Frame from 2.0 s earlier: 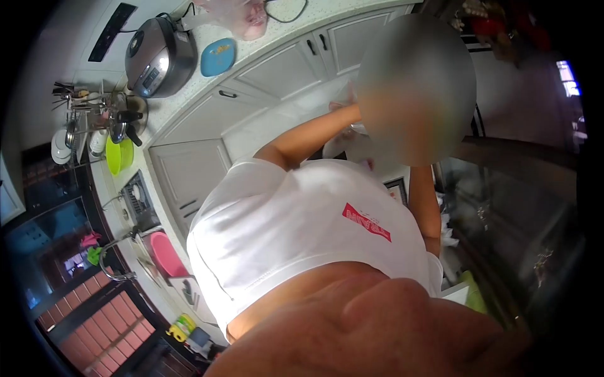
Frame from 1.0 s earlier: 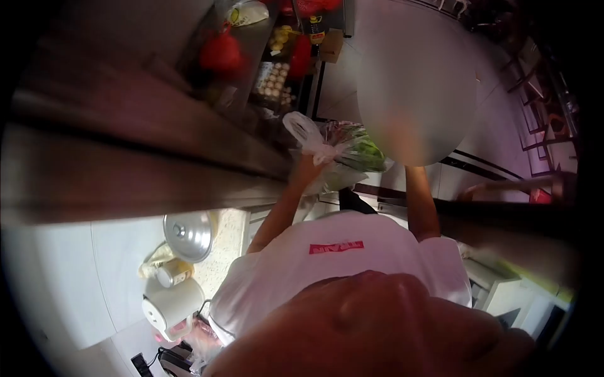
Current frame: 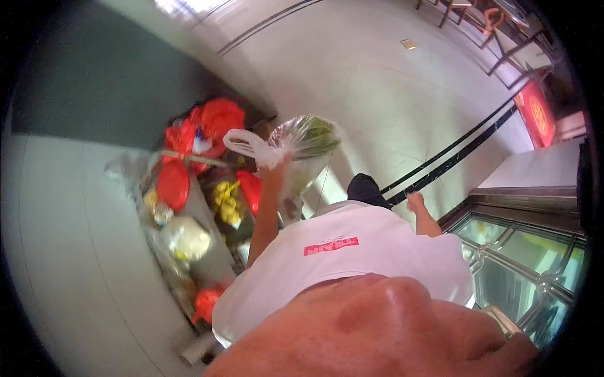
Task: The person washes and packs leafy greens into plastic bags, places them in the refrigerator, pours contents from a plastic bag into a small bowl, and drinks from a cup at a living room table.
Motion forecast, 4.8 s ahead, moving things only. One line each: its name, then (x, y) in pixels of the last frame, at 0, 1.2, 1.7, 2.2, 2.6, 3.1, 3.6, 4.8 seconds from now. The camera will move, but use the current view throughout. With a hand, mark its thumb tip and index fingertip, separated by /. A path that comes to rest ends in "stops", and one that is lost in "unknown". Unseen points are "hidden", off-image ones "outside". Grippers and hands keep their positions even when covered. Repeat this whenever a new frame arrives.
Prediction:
plastic bag of leafy greens: (304, 139) (246, 3) (237, 4) (238, 2) (239, 3) outside outside (143, 49)
clear bag with a round pale green vegetable: (294, 184) (252, 12) (255, 5) outside outside outside outside (177, 15)
clear bag with a carrot: (289, 209) (254, 18) (267, 0) outside outside outside hidden (187, 10)
refrigerator door with a green box in its rack: hidden outside (190, 1) outside outside outside outside outside
left hand: (286, 160)/(284, 155) (241, 10)/(238, 14) (243, 7)/(243, 15) outside/(247, 4) outside/(240, 8) outside/(221, 2) outside/(211, 3) (167, 20)/(168, 24)
right hand: (407, 194)/(408, 200) outside (181, 16)/(175, 16) outside outside outside outside/(218, 4) (140, 31)/(139, 36)

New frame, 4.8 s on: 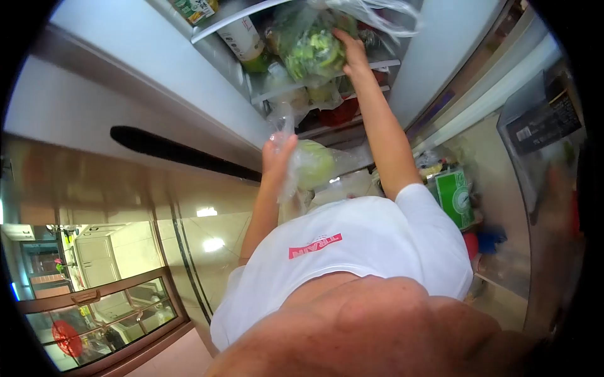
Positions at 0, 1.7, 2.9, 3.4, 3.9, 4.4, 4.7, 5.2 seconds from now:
clear bag with a round pale green vegetable: (313, 164) (318, 147) (355, 159) (351, 163) (308, 127) hidden hidden hidden
clear bag with a carrot: (294, 203) (307, 187) (318, 173) (310, 186) (314, 192) (314, 143) (324, 148) (331, 156)
left hand: (294, 138)/(292, 137) (287, 119)/(293, 125) (299, 129)/(302, 131) (295, 144)/(297, 148) (300, 151)/(300, 152) (303, 125)/(303, 128) (298, 129)/(298, 128) (312, 125)/(320, 130)
right hand: (334, 33)/(334, 31) (346, 14)/(349, 10) (372, 138)/(368, 135) (355, 148)/(352, 149) (324, 117)/(323, 112) (321, 114)/(321, 109) (323, 116)/(323, 113) (324, 167)/(325, 157)

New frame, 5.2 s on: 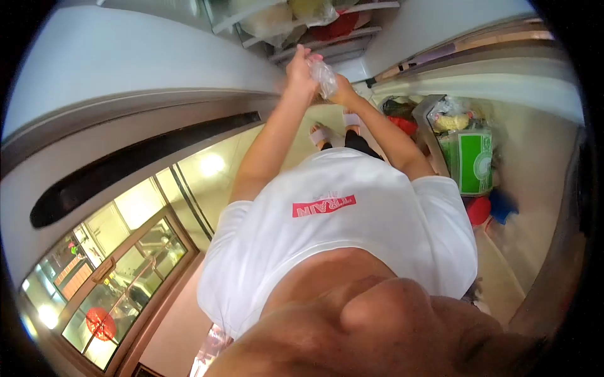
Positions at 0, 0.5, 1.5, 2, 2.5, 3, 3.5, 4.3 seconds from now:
clear bag with a carrot: (324, 80) (328, 41) outside hidden hidden hidden hidden hidden
refrigerator door with a green box in its rack: (517, 174) (517, 174) (517, 174) (517, 174) (517, 174) (517, 174) (517, 174) (486, 152)
left hand: (299, 46)/(309, 51) (287, 93)/(282, 77) (266, 129)/(268, 120) (231, 361)/(221, 339) (216, 376)/(208, 367) outside outside (201, 344)/(194, 336)
right hand: (316, 92)/(318, 80) (372, 19)/(359, 16) unknown

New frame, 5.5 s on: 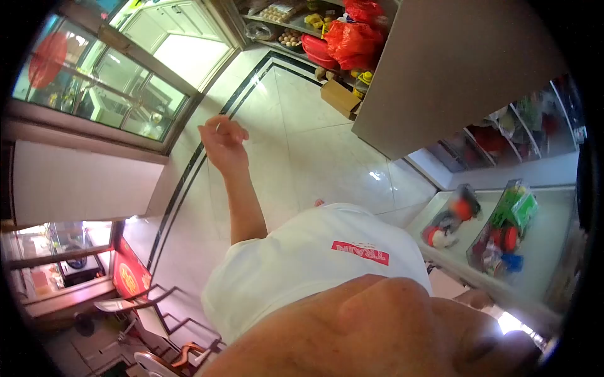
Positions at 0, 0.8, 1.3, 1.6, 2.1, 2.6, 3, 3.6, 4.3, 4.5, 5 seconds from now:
refrigerator door with a green box in its rack: (519, 245) (511, 168) (498, 169) (520, 163) stops
steel freezer door with display panel: (462, 71) (462, 71) (462, 71) (462, 71) (434, 87) (448, 14) (401, 24) (351, 65) (348, 86) (402, 101) (454, 91)
small clear zip bag with yellow bits: hidden hidden hidden hidden hidden hidden hidden hidden (478, 184) (447, 217) (331, 167)
left hand: (198, 130)/(225, 120) (195, 91)/(214, 86) (194, 70)/(209, 67) (220, 38)/(231, 40) (382, 108)/(384, 116) (461, 135)/(460, 126) (416, 126)/(413, 115) (367, 116)/(355, 114) (392, 117)/(380, 122) (437, 156)/(429, 132) (333, 174)/(332, 177)
right hand: (490, 276)/(489, 278) (440, 125)/(438, 131) (439, 120)/(441, 126) (460, 111)/(477, 124) (462, 124)/(474, 124) (462, 137)/(468, 133) (452, 170)/(449, 169) (425, 96)/(421, 104) (478, 179)/(475, 186) (446, 199)/(449, 202) (340, 170)/(342, 170)

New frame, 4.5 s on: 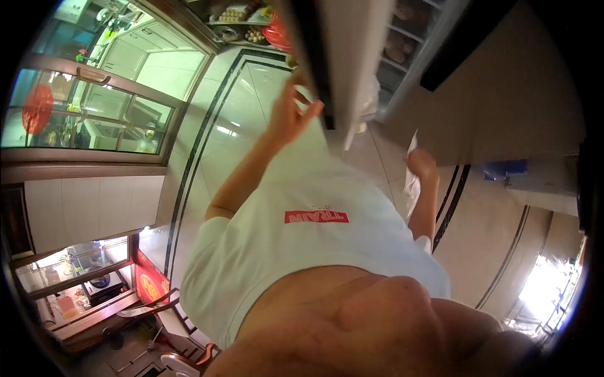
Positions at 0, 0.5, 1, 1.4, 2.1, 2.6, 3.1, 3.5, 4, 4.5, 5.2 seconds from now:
steel freezer door with display panel: (326, 61) (392, 34) (392, 34) hidden hidden hidden hidden hidden hidden hidden hidden
small clear zip bag with yellow bits: (412, 179) (246, 145) (200, 113) (169, 59) (141, 37) (127, 41) (117, 48) (115, 44) (117, 43) stops
small blue dish: hidden hidden hidden hidden hidden hidden (131, 26) (131, 26) (131, 26) (126, 29) (114, 34)
left hand: (321, 102)/(306, 79) (246, 151)/(251, 155) (190, 98)/(200, 106) (162, 65)/(168, 66) (139, 35)/(143, 39) (124, 42)/(127, 42) (114, 47)/(116, 48) (114, 49)/(115, 49) (114, 44)/(116, 43) (116, 40)/(118, 39) (117, 38)/(119, 37)
right hand: (405, 157)/(413, 160) (253, 146)/(259, 145) (196, 104)/(196, 106) (161, 61)/(163, 62) (140, 35)/(141, 36) (125, 40)/(126, 40) (120, 44)/(121, 44) (115, 41)/(116, 41) (127, 29)/(128, 29) (126, 27)/(129, 25) (116, 31)/(115, 30)

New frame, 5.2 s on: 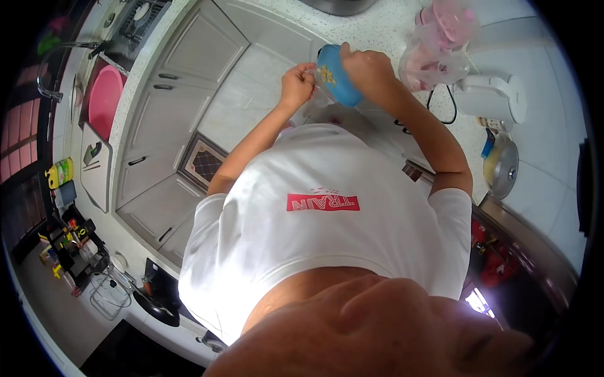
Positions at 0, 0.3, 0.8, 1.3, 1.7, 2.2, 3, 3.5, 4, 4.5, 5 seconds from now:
small clear zip bag with yellow bits: (321, 94) (322, 97) (302, 84) (209, 118) (169, 147) (147, 137) (125, 191) (125, 201) (105, 190) (97, 187) (102, 192)
small blue dish: (338, 75) (331, 80) (345, 46) (230, 61) (146, 44) (147, 30) stops
left hand: (311, 74)/(316, 69) (310, 78)/(315, 71) (286, 81)/(289, 72) (199, 125)/(198, 116) (165, 157)/(160, 153) (146, 152)/(142, 151) (131, 209)/(132, 227) (126, 210)/(128, 210) (104, 198)/(106, 199) (99, 194)/(99, 195) (102, 199)/(103, 200)
right hand: (355, 67)/(351, 51) (346, 75)/(340, 57) (374, 44)/(371, 31) (244, 59)/(245, 58) (148, 31)/(146, 23) (144, 33)/(139, 28) (116, 179)/(118, 183) (115, 202)/(113, 203) (98, 195)/(97, 194) (90, 189)/(89, 188) (96, 193)/(95, 189)

